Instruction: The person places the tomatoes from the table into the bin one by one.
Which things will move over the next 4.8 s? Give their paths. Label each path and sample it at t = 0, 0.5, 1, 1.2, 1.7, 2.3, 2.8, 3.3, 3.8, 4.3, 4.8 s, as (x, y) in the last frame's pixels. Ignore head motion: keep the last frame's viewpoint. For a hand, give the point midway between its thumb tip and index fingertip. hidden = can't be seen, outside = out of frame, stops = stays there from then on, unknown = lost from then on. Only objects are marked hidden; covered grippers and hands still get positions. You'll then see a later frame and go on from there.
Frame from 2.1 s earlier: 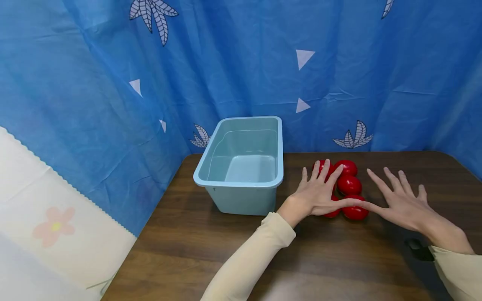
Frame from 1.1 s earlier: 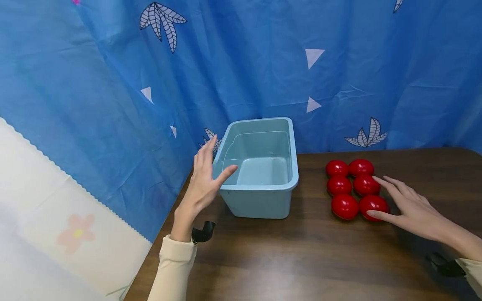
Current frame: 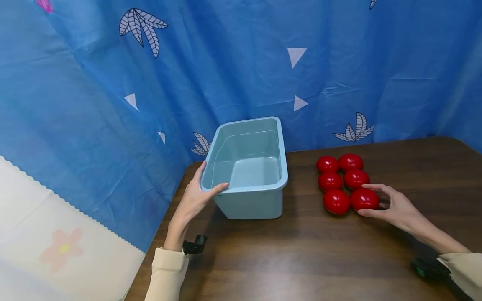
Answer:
red tomato: (364, 201) (363, 200) (370, 185) (357, 171) (287, 136) (237, 121) (229, 125) (230, 137) (267, 176) stops
right hand: (365, 199) (365, 198) (372, 181) (362, 167) (292, 131) (246, 116) (241, 120) (243, 122) (248, 125) (287, 129) (328, 170)

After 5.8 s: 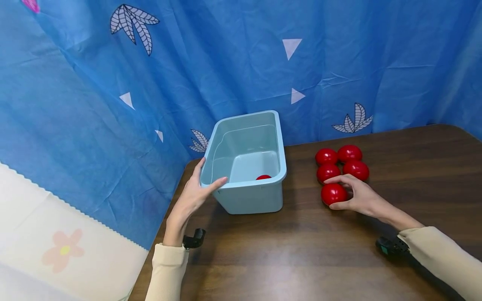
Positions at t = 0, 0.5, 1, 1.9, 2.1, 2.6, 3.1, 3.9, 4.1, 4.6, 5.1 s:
red tomato: (334, 195) (334, 195) (335, 189) (274, 118) (250, 115) (234, 121) (237, 126) (266, 161) stops
right hand: (330, 196) (330, 195) (335, 185) (272, 110) (247, 109) (230, 116) (233, 121) (271, 116) (294, 119) (350, 137) (355, 157)

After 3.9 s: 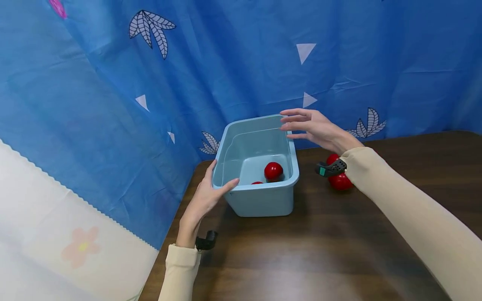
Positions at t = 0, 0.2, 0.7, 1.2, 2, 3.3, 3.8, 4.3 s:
red tomato: (371, 175) (371, 175) (371, 175) (371, 175) (369, 177) (280, 130) (246, 131) (248, 135)
right hand: (284, 119) (307, 122) (365, 141) (370, 161) (368, 171) (280, 123) (243, 126) (245, 129)

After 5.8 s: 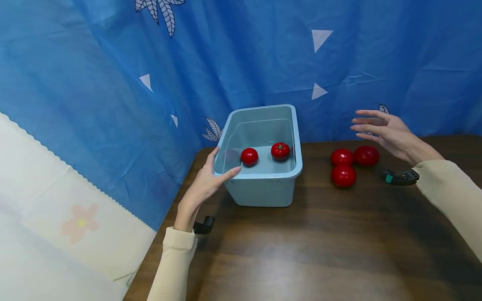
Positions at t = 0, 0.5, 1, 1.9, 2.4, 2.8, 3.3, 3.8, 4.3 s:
red tomato: (366, 156) (366, 156) (366, 155) (370, 152) (349, 156) (349, 156) (347, 157) (349, 146) (314, 123)
right hand: (359, 118) (377, 140) (369, 145) (374, 145) (365, 150) (354, 151) (345, 154) (347, 138) (313, 115)

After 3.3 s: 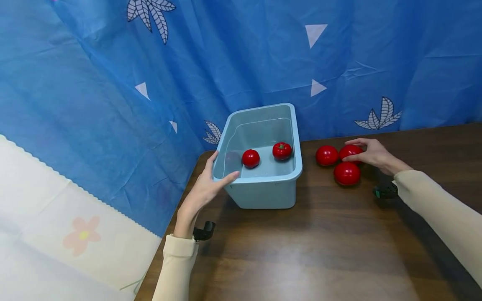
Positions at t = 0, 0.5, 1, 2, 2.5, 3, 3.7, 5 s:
red tomato: (351, 154) (351, 143) (312, 122) (250, 116) (251, 141) (251, 173) stops
right hand: (348, 150) (350, 135) (311, 114) (249, 110) (249, 113) (265, 108) (338, 143) (348, 163)

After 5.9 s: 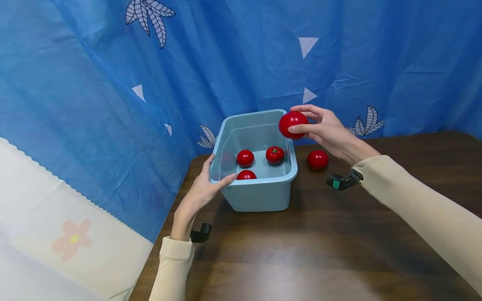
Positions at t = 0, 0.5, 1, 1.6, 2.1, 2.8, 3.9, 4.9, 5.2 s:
red tomato: (293, 125) (258, 115) (253, 145) (276, 168) (276, 168) (276, 168) hidden hidden hidden
red tomato: (318, 160) (318, 160) (318, 160) (318, 160) (318, 160) (316, 158) (301, 125) (250, 140) (270, 177)
right hand: (292, 118) (254, 109) (254, 114) (292, 105) (319, 134) (314, 155) (299, 120) (249, 118) (252, 119)

